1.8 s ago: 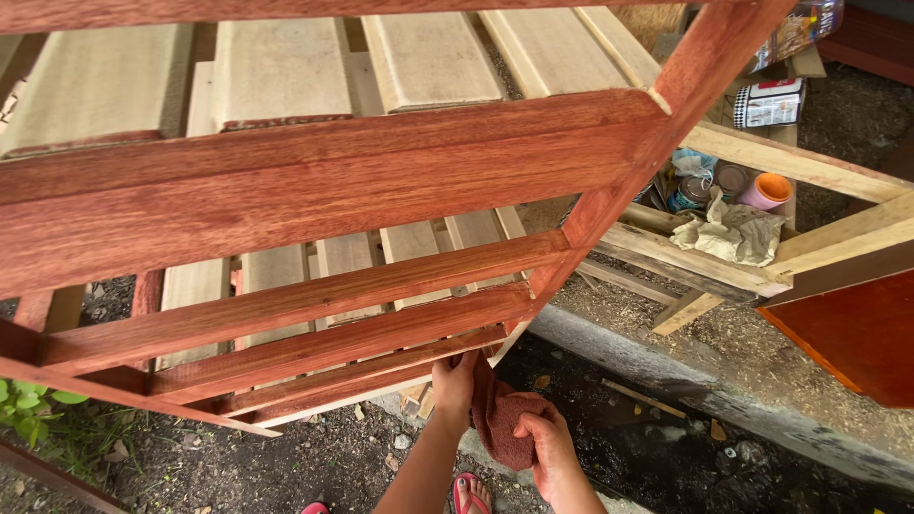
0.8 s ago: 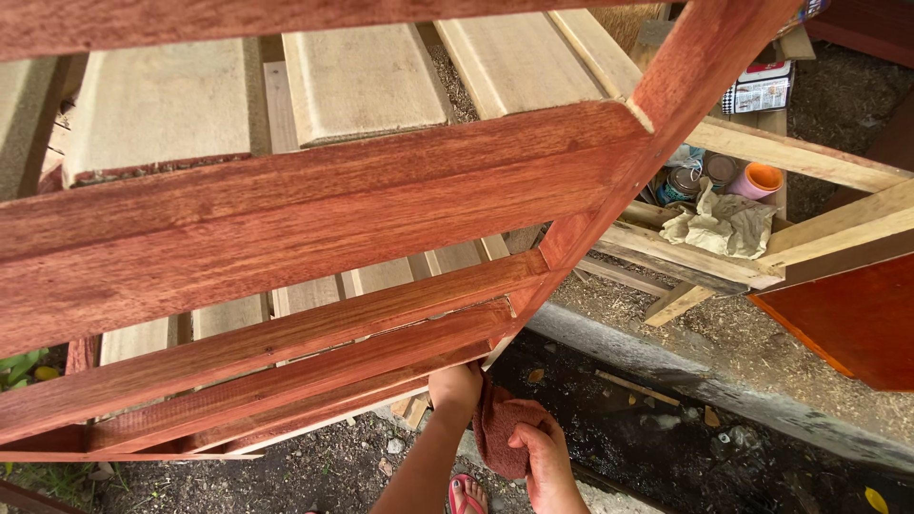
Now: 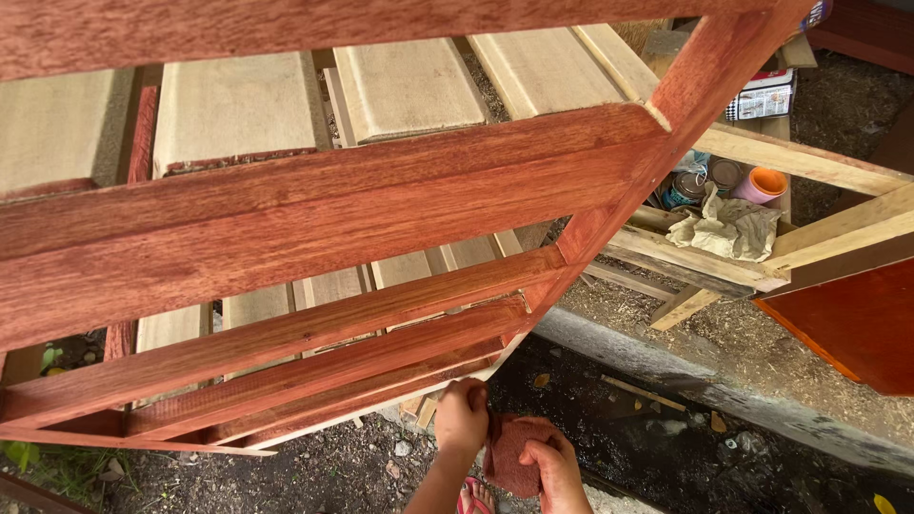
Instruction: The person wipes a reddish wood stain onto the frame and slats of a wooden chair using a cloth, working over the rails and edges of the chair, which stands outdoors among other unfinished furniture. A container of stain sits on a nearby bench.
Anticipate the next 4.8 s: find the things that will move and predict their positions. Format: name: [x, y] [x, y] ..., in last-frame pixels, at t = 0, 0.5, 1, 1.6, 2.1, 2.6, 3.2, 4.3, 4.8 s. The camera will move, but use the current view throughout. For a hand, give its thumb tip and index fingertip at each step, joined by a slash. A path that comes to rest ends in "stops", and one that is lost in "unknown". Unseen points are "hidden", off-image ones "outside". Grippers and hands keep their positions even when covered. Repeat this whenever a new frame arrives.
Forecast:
reddish-brown staining cloth: [511, 450] [509, 433] [477, 440] [450, 444] [453, 434] [457, 449] [467, 470] [446, 465] [476, 455]
left hand: [482, 389]/[482, 381] [487, 355]/[476, 362] [449, 369]/[430, 374] [414, 418]/[430, 429] [465, 483]/[448, 414] [453, 428]/[445, 414] [457, 418]/[452, 413] [428, 422]/[424, 419] [460, 413]/[455, 409]
right hand: [524, 450]/[514, 422] [520, 434]/[513, 410] [486, 445]/[479, 421] [468, 431]/[456, 405] [470, 391]/[474, 399] [468, 397]/[464, 413] [458, 397]/[463, 381] [455, 393]/[447, 374] [481, 381]/[479, 355]

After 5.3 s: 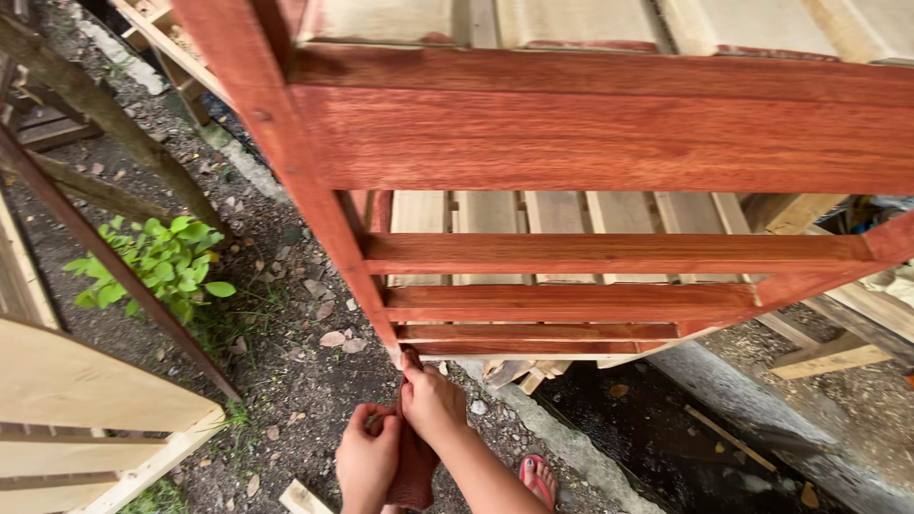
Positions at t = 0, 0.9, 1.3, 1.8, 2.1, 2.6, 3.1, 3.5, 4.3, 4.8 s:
reddish-brown staining cloth: [413, 460] [559, 389] [547, 441] [590, 425] [586, 422] [594, 438] [553, 415] [487, 421] [487, 353] [484, 352]
left hand: [393, 418]/[386, 415] [564, 406]/[564, 356] [557, 448]/[565, 404] [554, 358]/[577, 388] [555, 357]/[575, 338] [612, 371]/[619, 377] [527, 348]/[534, 349] [450, 367]/[460, 367] [380, 305]/[384, 300] [376, 302]/[379, 297]
right hand: [411, 379]/[405, 355] [604, 360]/[571, 354] [608, 441]/[561, 400] [694, 450]/[694, 418] [673, 442]/[675, 419] [663, 461]/[625, 392] [591, 451]/[595, 399] [516, 459]/[518, 413] [500, 356]/[510, 350] [496, 351]/[505, 351]

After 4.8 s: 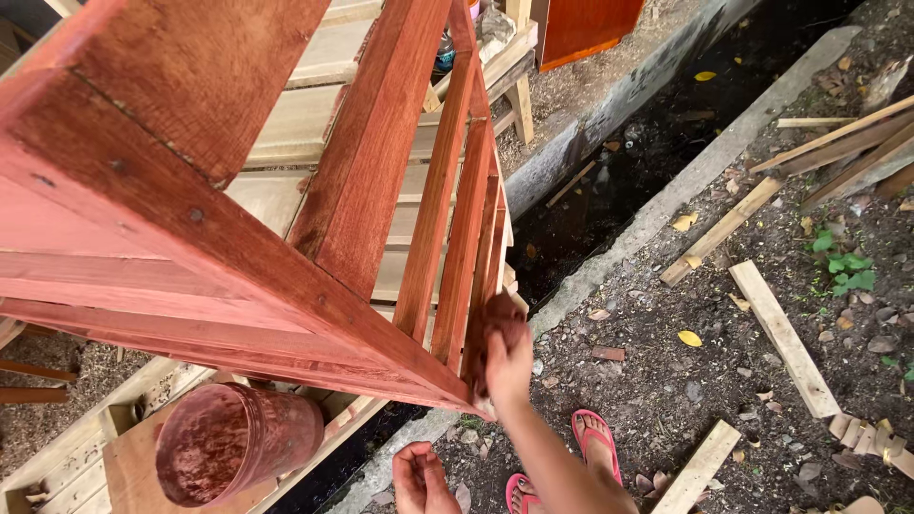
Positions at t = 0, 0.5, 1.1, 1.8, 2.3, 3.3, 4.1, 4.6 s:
reddish-brown staining cloth: [493, 333] [498, 420] [497, 325] [521, 192] [506, 241] [493, 231] [496, 299] [478, 215]
left hand: [428, 442]/[424, 438] [447, 420]/[439, 416] [502, 400]/[502, 387] [497, 333]/[486, 321] [493, 356]/[487, 336] [486, 310]/[455, 285] [450, 309]/[438, 310] [457, 322]/[423, 324]
right hand: [493, 321]/[494, 314] [494, 404]/[507, 392] [495, 337]/[498, 320] [512, 179]/[534, 180] [499, 240]/[506, 232] [484, 228]/[493, 219] [492, 310]/[490, 290] [478, 239]/[469, 208]

